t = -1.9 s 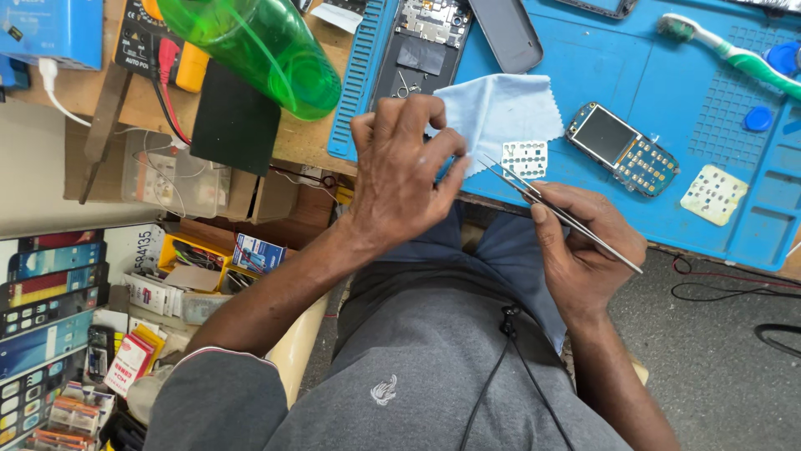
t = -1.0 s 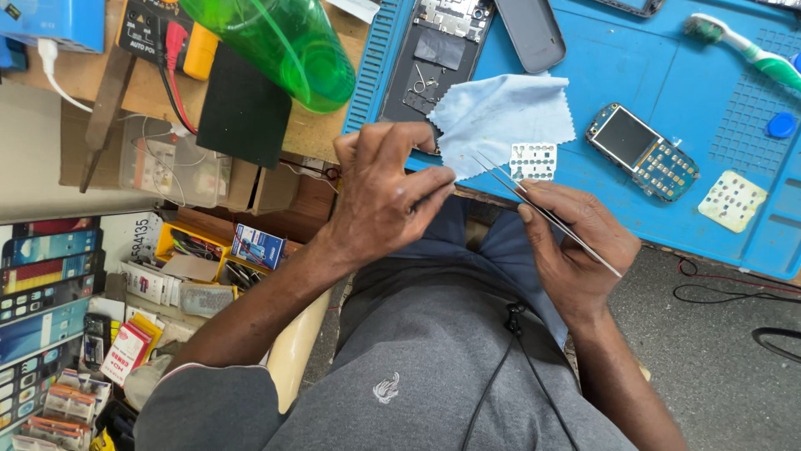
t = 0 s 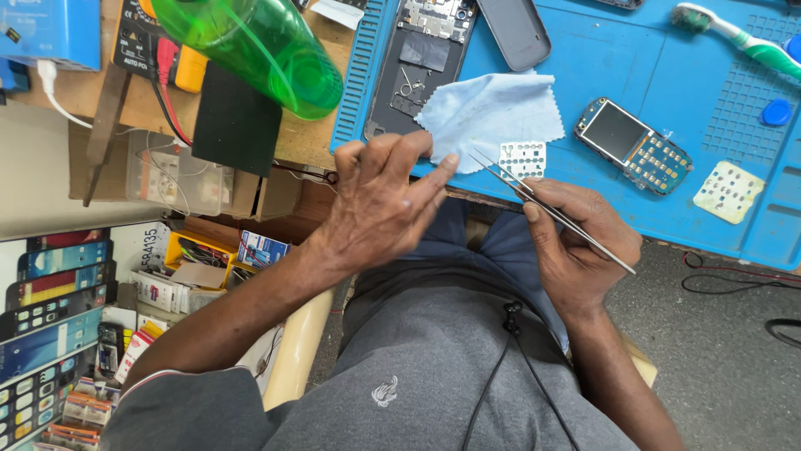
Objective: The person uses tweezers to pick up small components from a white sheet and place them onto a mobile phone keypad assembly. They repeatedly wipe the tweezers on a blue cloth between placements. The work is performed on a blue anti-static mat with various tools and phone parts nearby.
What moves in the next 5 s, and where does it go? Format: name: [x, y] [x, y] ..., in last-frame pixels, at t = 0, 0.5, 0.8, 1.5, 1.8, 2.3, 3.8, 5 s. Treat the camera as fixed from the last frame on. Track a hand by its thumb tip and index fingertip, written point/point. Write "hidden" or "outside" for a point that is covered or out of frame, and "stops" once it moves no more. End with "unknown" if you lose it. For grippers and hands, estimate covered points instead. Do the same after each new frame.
metal tweezers: [558, 217] [560, 215] [562, 212] [559, 207] [560, 205] [569, 211] [533, 225] [684, 273]
left hand: [439, 199]/[451, 161] [452, 212]/[458, 158] [447, 217]/[450, 167] [451, 174]/[448, 160] [457, 153]/[456, 142] [471, 212]/[460, 150] [439, 207]/[440, 177] [594, 200]/[619, 166]
right hand: [529, 202]/[540, 189] [532, 200]/[542, 187] [534, 196]/[544, 185] [532, 193]/[541, 180] [537, 194]/[546, 182] [545, 194]/[554, 181] [503, 216]/[512, 201] [668, 254]/[686, 254]

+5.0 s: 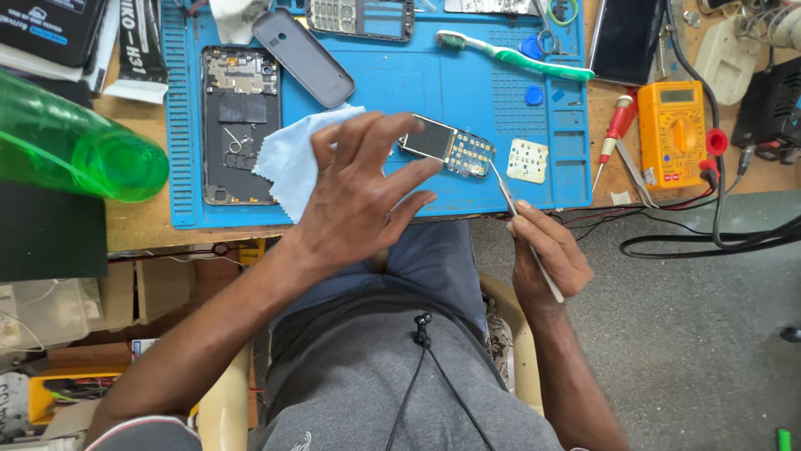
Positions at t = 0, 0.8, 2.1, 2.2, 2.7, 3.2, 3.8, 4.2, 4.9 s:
metal tweezers: [526, 234] [518, 230] [535, 241] [542, 237] [565, 231] [598, 205] [585, 203] [582, 201] [579, 199]
left hand: [430, 200]/[434, 168] [452, 187]/[474, 162] [404, 220]/[440, 176] [400, 247]/[439, 204] [367, 296]/[395, 258] [426, 263]/[449, 222] [445, 196]/[440, 148] [448, 199]/[445, 152] [479, 202]/[481, 168]
right hand: [512, 223]/[520, 219] [502, 223]/[511, 217] [515, 232]/[531, 222] [522, 230]/[537, 220] [549, 223]/[558, 208] [579, 195]/[577, 189] [560, 194]/[564, 186] [557, 193]/[561, 185] [555, 189]/[559, 183]

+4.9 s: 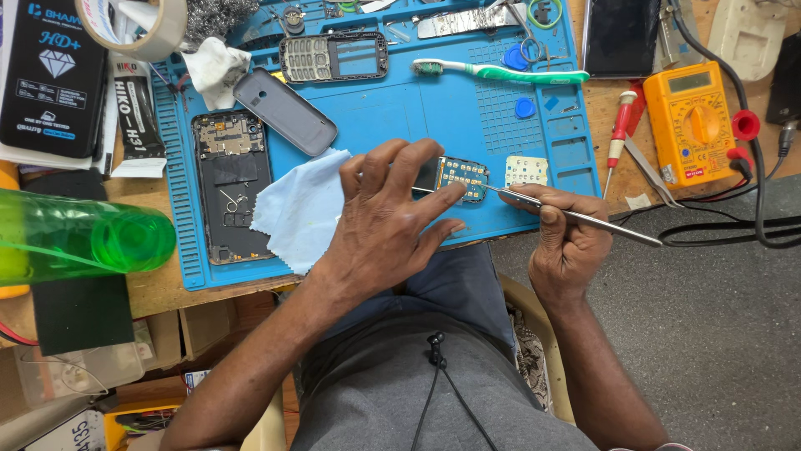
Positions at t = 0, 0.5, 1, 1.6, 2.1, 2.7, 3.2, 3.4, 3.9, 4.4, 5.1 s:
metal tweezers: [573, 215] [572, 219] [572, 221] [595, 179] [579, 175] stops
left hand: [460, 230]/[459, 195] [463, 222]/[461, 190] [462, 218]/[461, 192] [437, 198]/[438, 175] [413, 229]/[410, 201] [416, 229]/[413, 202] [419, 229]/[416, 202] [420, 228]/[417, 201] [422, 228]/[416, 200] [435, 231]/[434, 205] [442, 222]/[441, 195]
right hand: [545, 207]/[550, 198] [541, 213]/[548, 204] [541, 214]/[549, 203] [568, 175]/[573, 165] [550, 168]/[555, 167] [553, 168]/[558, 167] stops

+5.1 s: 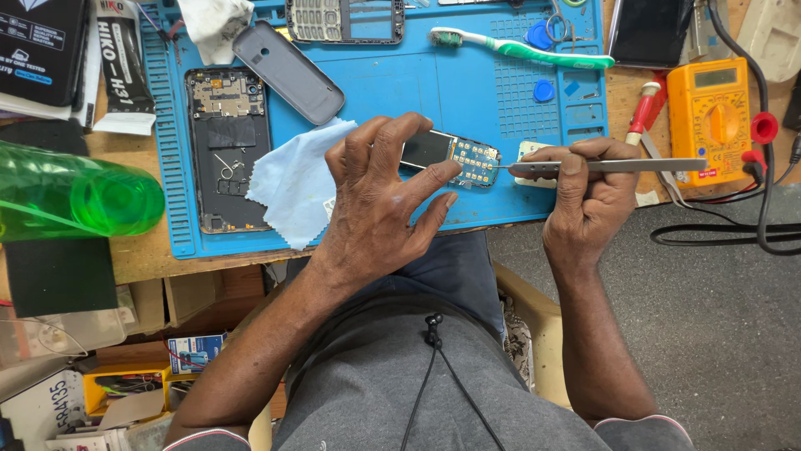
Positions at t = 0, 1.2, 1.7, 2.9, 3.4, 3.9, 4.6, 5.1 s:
metal tweezers: [602, 165] [589, 177] [589, 176] [589, 175] [588, 175] [588, 176] [586, 177] [606, 178]
right hand: [573, 155]/[580, 158] [558, 166]/[568, 163] [559, 165]/[570, 162] [559, 165]/[568, 162] [558, 165]/[566, 162] [556, 166]/[567, 164] [556, 169]/[567, 166] [584, 164]/[589, 162]

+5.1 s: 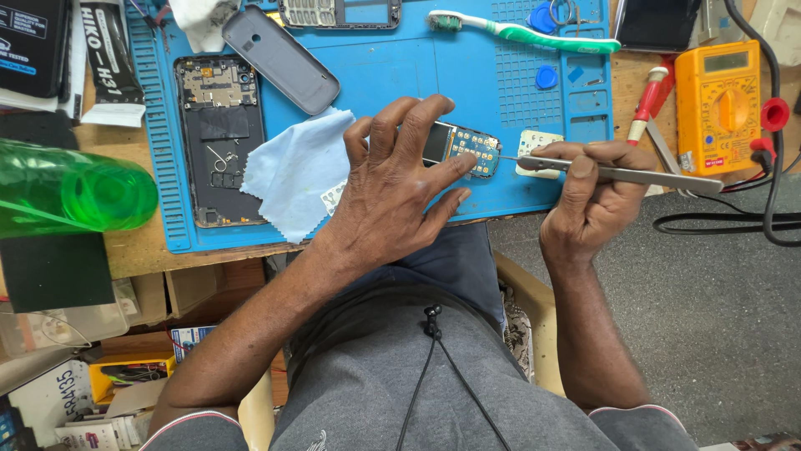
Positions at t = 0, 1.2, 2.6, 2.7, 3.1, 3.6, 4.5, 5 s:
metal tweezers: [611, 173] [600, 172] [597, 172] [597, 172] [597, 172] [595, 173] [594, 174] [608, 175]
right hand: [588, 158]/[594, 157] [573, 156]/[576, 154] [568, 158]/[578, 150] [567, 158]/[576, 153] [569, 157]/[575, 154] [568, 157]/[573, 155] [564, 160]/[574, 158] [581, 161]/[589, 158]

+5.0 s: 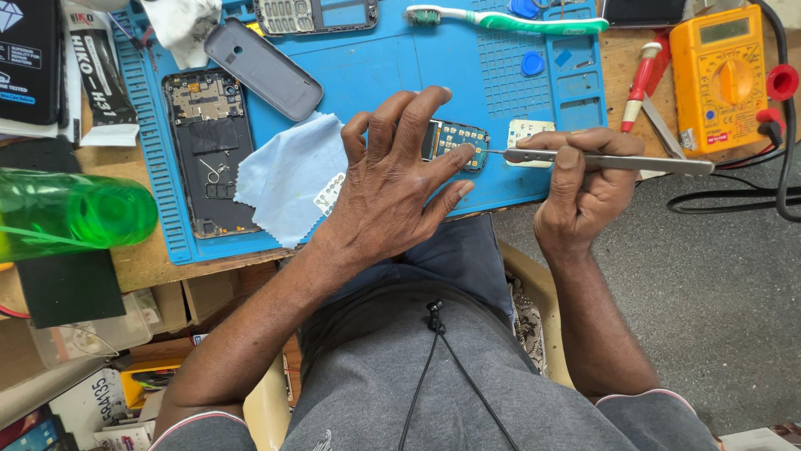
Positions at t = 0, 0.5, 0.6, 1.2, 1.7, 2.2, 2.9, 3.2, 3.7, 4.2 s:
metal tweezers: [599, 160] [594, 162] [593, 162] [594, 164] [584, 164] [583, 164] [583, 165] [582, 164] [593, 167] [588, 169]
left hand: [471, 192]/[465, 157] [468, 188]/[465, 156] [462, 183]/[460, 153] [445, 172]/[453, 153] stops
right hand: [570, 147]/[579, 144] [564, 148]/[573, 145] [564, 148]/[572, 145] [564, 151]/[575, 142] [552, 150]/[562, 147] [551, 151]/[561, 148] [550, 153]/[559, 150] [549, 154]/[561, 148] [564, 155]/[575, 150] [556, 154]/[566, 151]

